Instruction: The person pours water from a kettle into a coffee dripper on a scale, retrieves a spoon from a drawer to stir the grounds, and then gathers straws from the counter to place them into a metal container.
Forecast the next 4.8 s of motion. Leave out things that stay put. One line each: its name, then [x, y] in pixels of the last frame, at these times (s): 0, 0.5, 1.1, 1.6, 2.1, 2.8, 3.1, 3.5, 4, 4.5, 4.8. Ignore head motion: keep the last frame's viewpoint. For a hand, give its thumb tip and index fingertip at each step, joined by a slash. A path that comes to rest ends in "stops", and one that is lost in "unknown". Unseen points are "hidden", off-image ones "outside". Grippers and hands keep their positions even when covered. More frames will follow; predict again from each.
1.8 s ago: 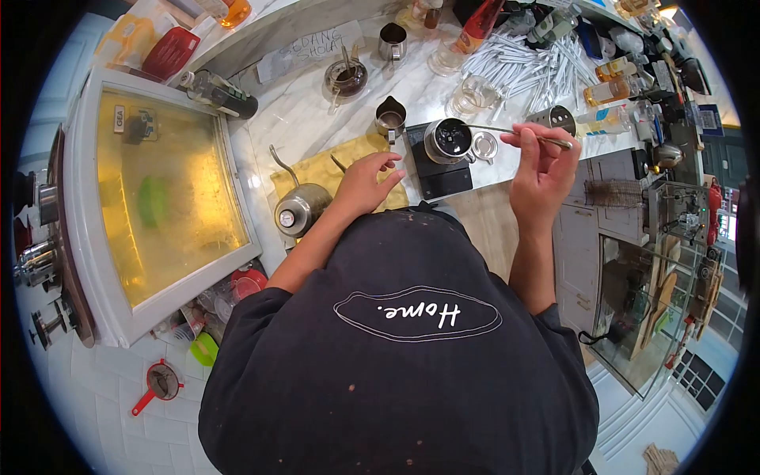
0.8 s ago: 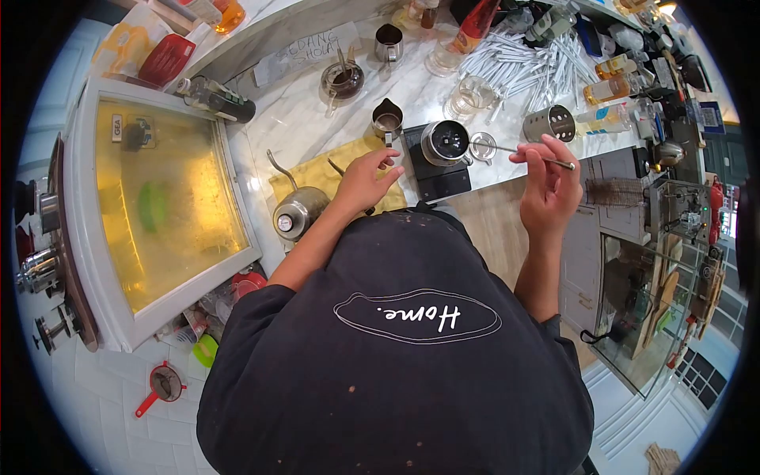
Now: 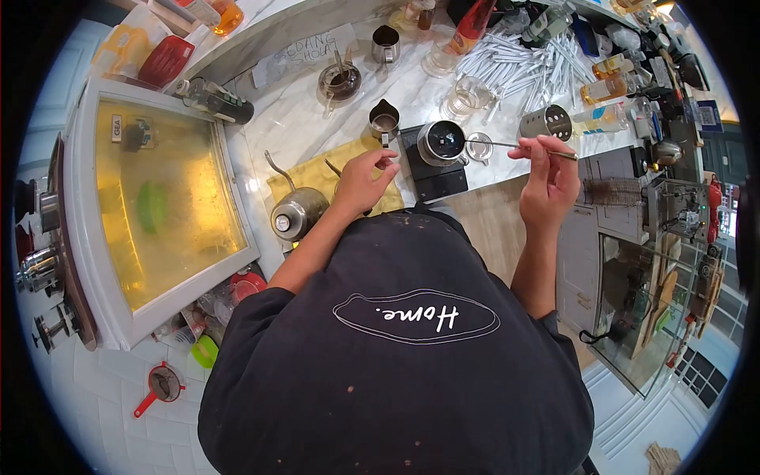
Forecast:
long metal bar spoon: [511, 145] [493, 146] [498, 163] [511, 155] [502, 149] [531, 146] [518, 129] [402, 104] [393, 81] [378, 70] [378, 70]
left hand: [397, 166]/[394, 153] [395, 165]/[393, 155] [395, 163]/[393, 153] [391, 163]/[389, 152] [390, 163]/[388, 153] [390, 164]/[387, 154] [385, 167]/[381, 156] [371, 169]/[369, 157] [363, 164]/[359, 153] [367, 170]/[362, 159] [393, 178]/[388, 168]
right hand: [532, 146]/[534, 134] [503, 147]/[505, 135] [515, 164]/[520, 150] [532, 162]/[541, 142] [513, 156]/[519, 129] [580, 156]/[588, 140] [580, 140]/[583, 124] [418, 85]/[415, 76] [391, 44]/[393, 43] [420, 61]/[422, 56] [475, 130]/[476, 122]

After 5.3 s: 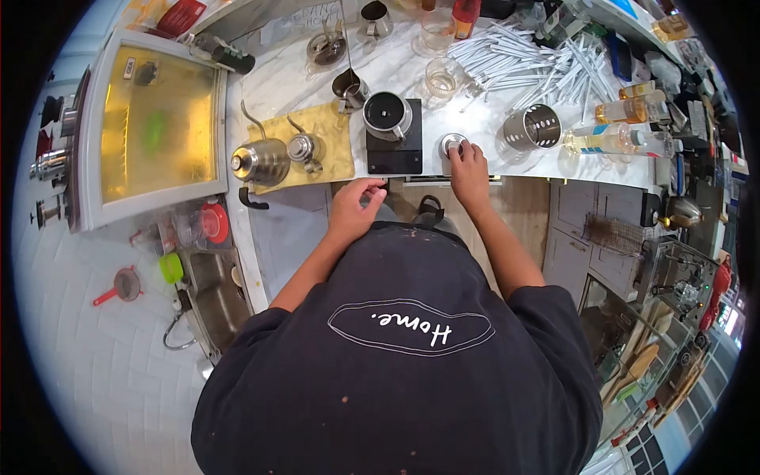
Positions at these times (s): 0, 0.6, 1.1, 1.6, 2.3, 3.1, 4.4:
round metal dripper lid: [452, 146] [400, 100] [381, 110] stops
white wrapped straw: hidden hidden hidden hidden hidden [505, 64] [569, 101]
white wrapped straw: hidden hidden hidden hidden hidden [533, 96] [575, 105]
left hand: [381, 189]/[379, 179] [358, 173]/[354, 164] [350, 135]/[347, 126] [332, 119]/[327, 112] [505, 108]/[499, 94] [509, 73]/[499, 68] [559, 93]/[549, 63]
right hand: [458, 157]/[454, 145] [413, 95]/[416, 79] [393, 105]/[400, 93] [468, 83]/[479, 73] [553, 124]/[557, 102] [549, 87]/[551, 77] [627, 98]/[629, 87]

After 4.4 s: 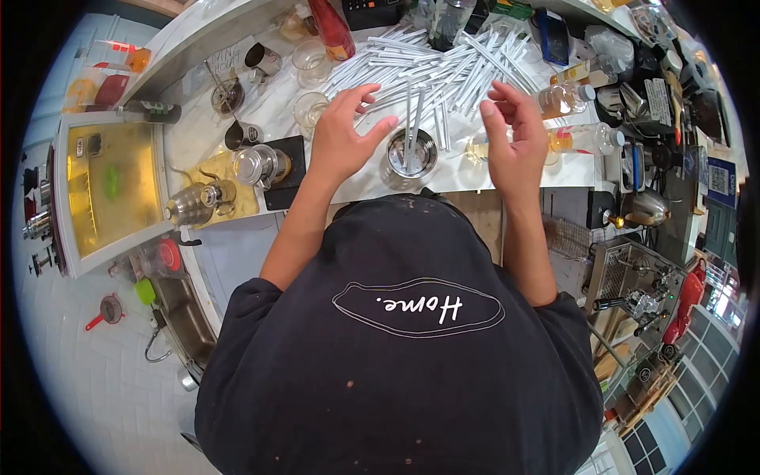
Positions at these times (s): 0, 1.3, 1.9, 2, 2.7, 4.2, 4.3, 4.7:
white wrapped straw: hidden [380, 98] [363, 89] [344, 94] [338, 137] hidden hidden hidden
white wrapped straw: hidden hidden [391, 107] [391, 102] [423, 136] hidden hidden hidden
left hand: [391, 117]/[378, 85] [374, 111]/[368, 107] [350, 97]/[345, 96] [329, 94]/[323, 93] [312, 112]/[303, 111] [409, 118]/[404, 110] stops
right hand: [480, 101]/[490, 83] [408, 101]/[406, 92] [408, 99]/[408, 93] [411, 87]/[414, 80] [441, 129]/[455, 115] [423, 112]/[428, 105] [420, 114]/[425, 105] [415, 115]/[417, 104]

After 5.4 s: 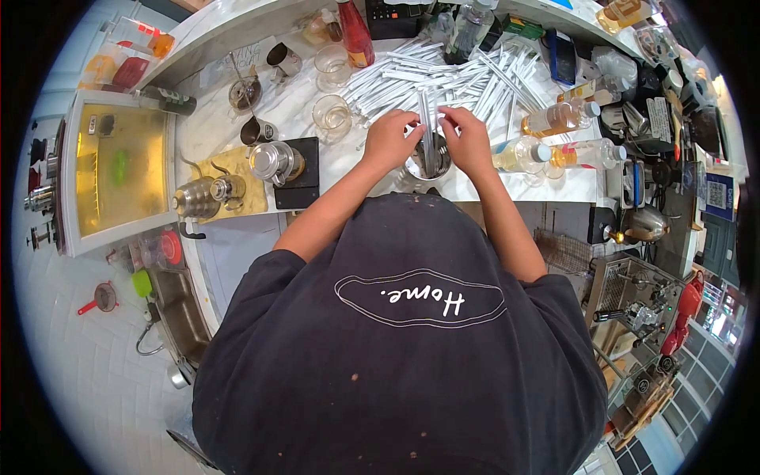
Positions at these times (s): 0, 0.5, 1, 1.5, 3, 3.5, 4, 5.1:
perforated metal container: [426, 162] [426, 162] [422, 161] [371, 167] stops
bunch of white wrapped straws: [429, 128] [422, 129] [372, 136] stops
white wrapped straw: hidden hidden hidden hidden [544, 117] [573, 147] [533, 137] hidden
white wrapped straw: hidden hidden hidden hidden [455, 137] [470, 133] [390, 132] hidden
left hand: [424, 127]/[419, 122] [421, 125]/[414, 123] [400, 142]/[395, 131] [344, 168]/[338, 160] [453, 163]/[457, 152] [467, 156]/[472, 153] [383, 138]/[376, 125] [351, 136]/[339, 111]
right hand: [442, 117]/[441, 106] [429, 121]/[428, 118] [444, 151]/[448, 141] [417, 143]/[421, 137] [571, 142]/[582, 123] [597, 165]/[611, 152] [560, 141]/[583, 128] [433, 167]/[439, 160]

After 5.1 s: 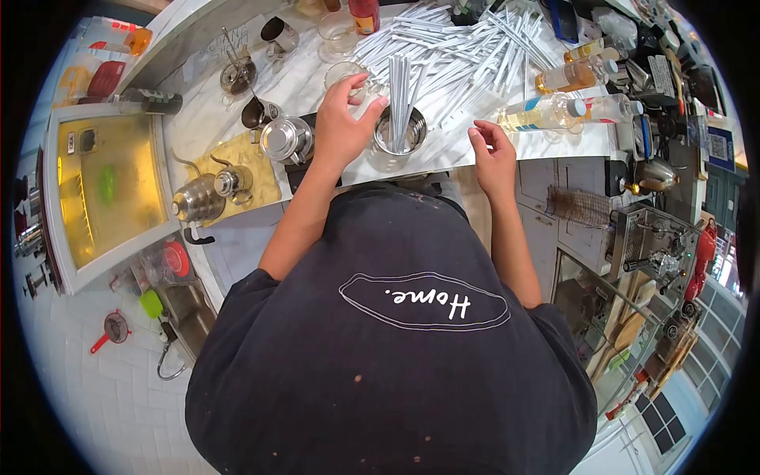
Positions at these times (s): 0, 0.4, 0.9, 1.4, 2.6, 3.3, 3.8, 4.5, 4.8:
white wrapped straw: hidden hidden [477, 99] [607, 98] [535, 86] hidden hidden hidden hidden
white wrapped straw: hidden hidden hidden [475, 100] [397, 142] [351, 142] [392, 117] [375, 109] hidden
left hand: [383, 99]/[364, 74] [387, 141]/[377, 117] [429, 135]/[420, 115] [460, 114]/[459, 99] [377, 170]/[374, 155] [319, 156]/[326, 145] [400, 61]/[376, 33] [380, 88]/[376, 78] [399, 110]/[390, 92]
right hand: [469, 127]/[473, 120] [453, 116]/[447, 111] [467, 111]/[466, 103] [620, 101]/[627, 90] [565, 66]/[569, 58] [476, 98]/[487, 83] [467, 130]/[480, 116] [442, 108]/[449, 94] [438, 103]/[449, 89]

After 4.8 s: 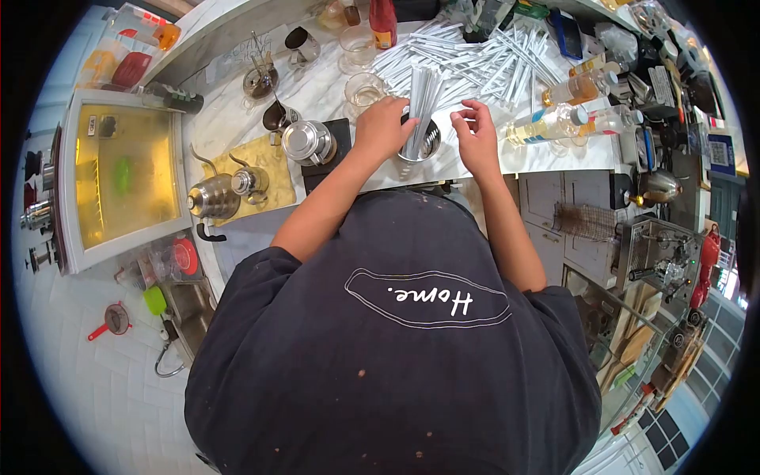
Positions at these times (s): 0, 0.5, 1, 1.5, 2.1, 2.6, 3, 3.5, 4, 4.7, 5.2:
white wrapped straw: hidden hidden hidden hidden hidden [511, 50] [588, 48] [606, 59] [594, 72] hidden hidden
white wrapped straw: hidden hidden hidden hidden hidden hidden hidden [481, 98] [498, 112] [364, 135] hidden
left hand: [415, 119]/[406, 102] [410, 113]/[403, 109] [417, 114]/[417, 112] [414, 109]/[408, 104] [399, 138]/[393, 116] [452, 144]/[448, 123] [512, 127]/[512, 111] [485, 108]/[474, 104] [487, 120]/[480, 115] [330, 135]/[322, 132] [408, 113]/[392, 81]
right hand: [451, 112]/[461, 100] [427, 100]/[429, 93] [426, 99]/[426, 94] [425, 105]/[425, 99] [481, 85]/[488, 83] [511, 78]/[509, 73] [603, 87]/[604, 70] [623, 93]/[621, 80] [622, 94]/[623, 82] [462, 92]/[468, 69] [485, 140]/[494, 125]

